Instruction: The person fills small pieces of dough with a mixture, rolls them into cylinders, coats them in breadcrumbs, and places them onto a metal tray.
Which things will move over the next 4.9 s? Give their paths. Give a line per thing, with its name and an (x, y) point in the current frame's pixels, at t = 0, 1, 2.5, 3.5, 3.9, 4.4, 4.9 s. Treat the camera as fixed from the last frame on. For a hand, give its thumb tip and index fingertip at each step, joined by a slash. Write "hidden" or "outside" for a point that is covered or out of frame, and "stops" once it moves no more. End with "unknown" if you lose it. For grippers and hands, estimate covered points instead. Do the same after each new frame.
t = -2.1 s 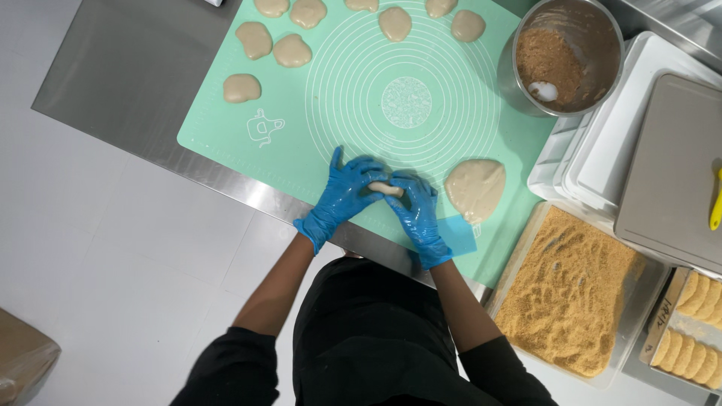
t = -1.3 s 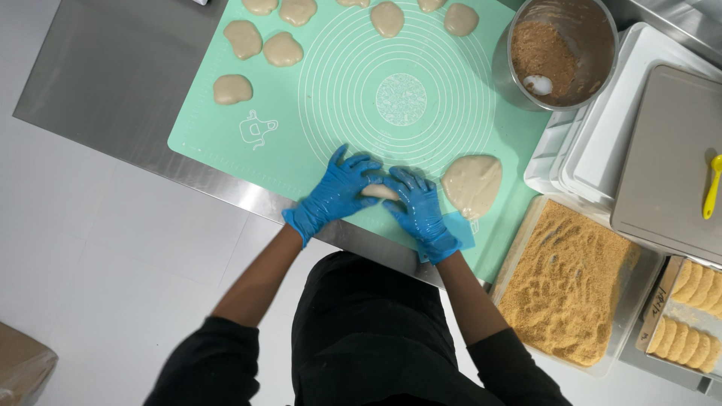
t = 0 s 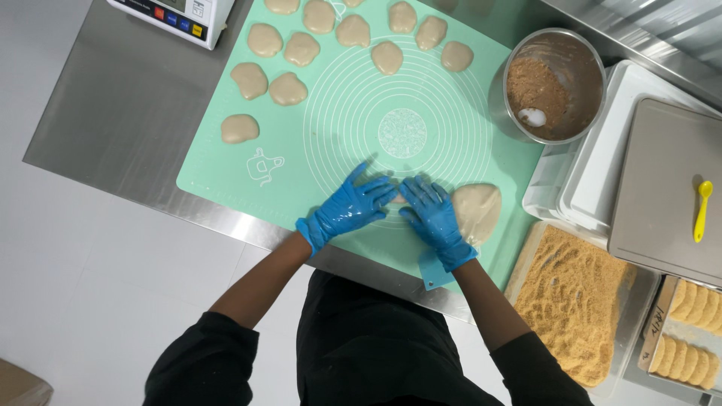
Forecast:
filled dough roll: (398, 197) (421, 179) (452, 159) (391, 180) (373, 202) (373, 193) (374, 182)
left hand: (380, 207)/(389, 185) (412, 184)/(417, 169) (442, 152)/(469, 127) (386, 180)/(383, 156) (339, 199)/(338, 184) (316, 219)/(315, 206) (373, 211)/(385, 184)
right hand: (404, 209)/(404, 184) (433, 176)/(430, 171) (443, 190)/(466, 173) (414, 189)/(403, 178) (390, 199)/(387, 185) (372, 210)/(352, 195) (451, 157)/(433, 130)

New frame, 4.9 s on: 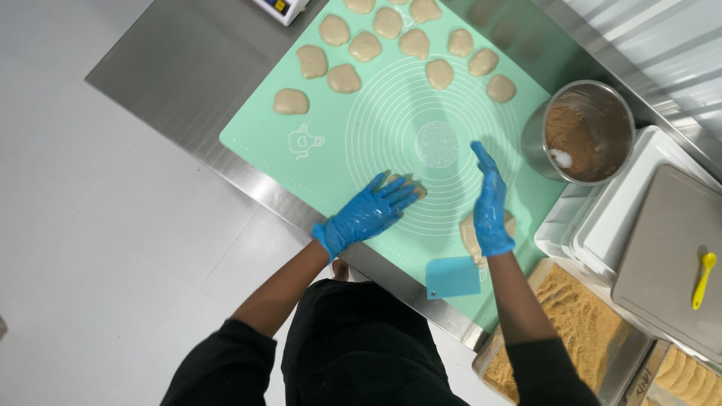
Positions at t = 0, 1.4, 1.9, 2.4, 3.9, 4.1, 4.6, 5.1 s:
filled dough roll: (406, 186) (483, 237) (491, 241) (493, 223) (488, 232) (471, 224) (496, 250) (577, 370)
left hand: (398, 213)/(416, 190) (487, 237)/(488, 236) (493, 242)/(496, 238) (491, 219)/(498, 213) (471, 207)/(497, 192) (450, 191)/(480, 187) (479, 246)/(489, 223) (566, 368)/(582, 353)
right hand: (488, 175)/(475, 150) (498, 241)/(495, 226) (508, 251)/(507, 239) (494, 256)/(508, 239) (521, 247)/(507, 202) (525, 235)/(501, 199) (507, 270)/(508, 247) (571, 385)/(583, 368)

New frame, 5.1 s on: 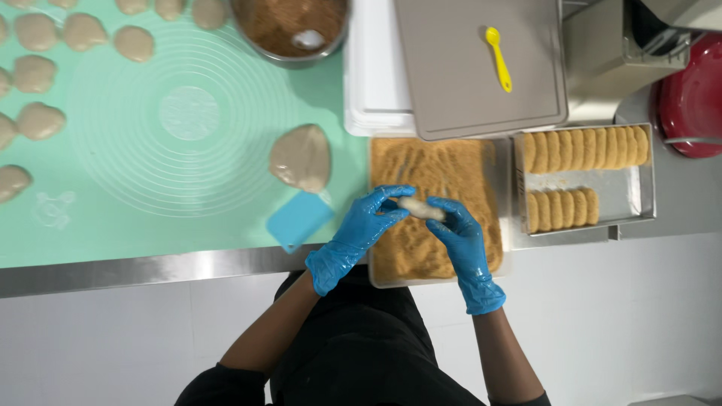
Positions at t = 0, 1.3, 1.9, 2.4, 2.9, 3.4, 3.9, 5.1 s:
filled dough roll: (421, 209) (434, 219) (438, 229) (439, 232) (431, 229) (478, 220) (636, 195) (623, 197)
left hand: (405, 215)/(410, 192) (423, 225)/(419, 200) (400, 231)/(410, 211) (425, 242)/(422, 215) (412, 240)/(414, 214) (448, 218)/(448, 208) (595, 194)/(595, 186) (570, 184)/(572, 182)
right hand: (428, 225)/(430, 202) (428, 222)/(422, 203) (447, 241)/(445, 215) (433, 240)/(436, 216) (430, 241)/(431, 210) (476, 223)/(463, 215) (597, 213)/(593, 198) (592, 199)/(589, 184)

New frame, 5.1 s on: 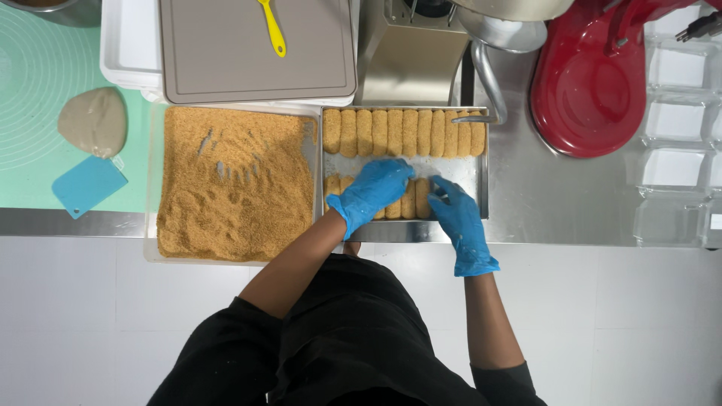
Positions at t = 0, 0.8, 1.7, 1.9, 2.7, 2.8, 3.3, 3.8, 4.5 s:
filled dough roll: (423, 197) (305, 210) hidden hidden hidden hidden hidden hidden hidden
left hand: (403, 178)/(410, 176) (148, 196)/(129, 159) outside outside outside outside outside outside outside
right hand: (427, 197)/(433, 178) (146, 177)/(126, 140) outside outside outside outside outside outside outside

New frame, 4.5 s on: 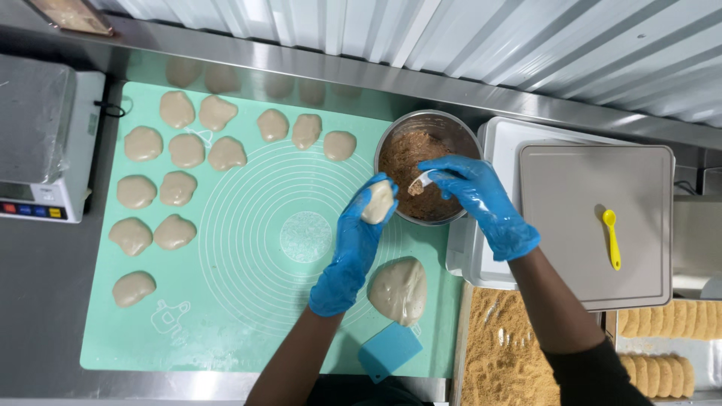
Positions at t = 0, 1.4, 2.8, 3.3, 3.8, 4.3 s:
small beige dough piece: (378, 202) (339, 206) (386, 233) (385, 210) (384, 235) (368, 278)
white plastic spoon: (421, 183) (413, 169) (429, 219) (415, 166) stops
left hand: (366, 193)/(383, 179) (338, 193)/(349, 175) (400, 231)/(414, 212) (389, 197)/(403, 188) (390, 211)/(402, 202) (364, 226)/(380, 208)
right hand: (434, 180)/(423, 169) (422, 170)/(417, 153) (440, 223)/(445, 213) (435, 193)/(434, 177) (403, 222)/(403, 202) (393, 258)/(386, 237)

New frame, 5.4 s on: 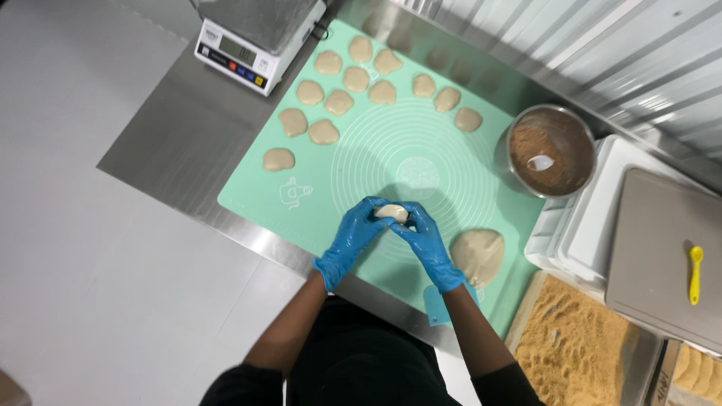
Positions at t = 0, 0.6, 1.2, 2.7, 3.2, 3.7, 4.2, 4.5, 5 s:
small beige dough piece: (391, 213) (377, 230) (380, 235) (380, 222) (386, 209) (390, 197) (405, 205) (407, 211) (408, 221)
left hand: (387, 221)/(384, 203) (371, 234)/(367, 225) (372, 241)/(376, 227) (366, 231)/(374, 208) (373, 216)/(380, 193) (383, 204)/(386, 190) (399, 210)/(402, 200) (403, 216)/(405, 200) (403, 213)/(413, 204)
right hand: (394, 223)/(396, 209) (387, 234)/(387, 227) (385, 241)/(387, 227) (392, 237)/(386, 215) (400, 220)/(397, 198) (403, 203)/(401, 195) (415, 199)/(412, 198) (419, 207)/(414, 203) (424, 216)/(421, 205)

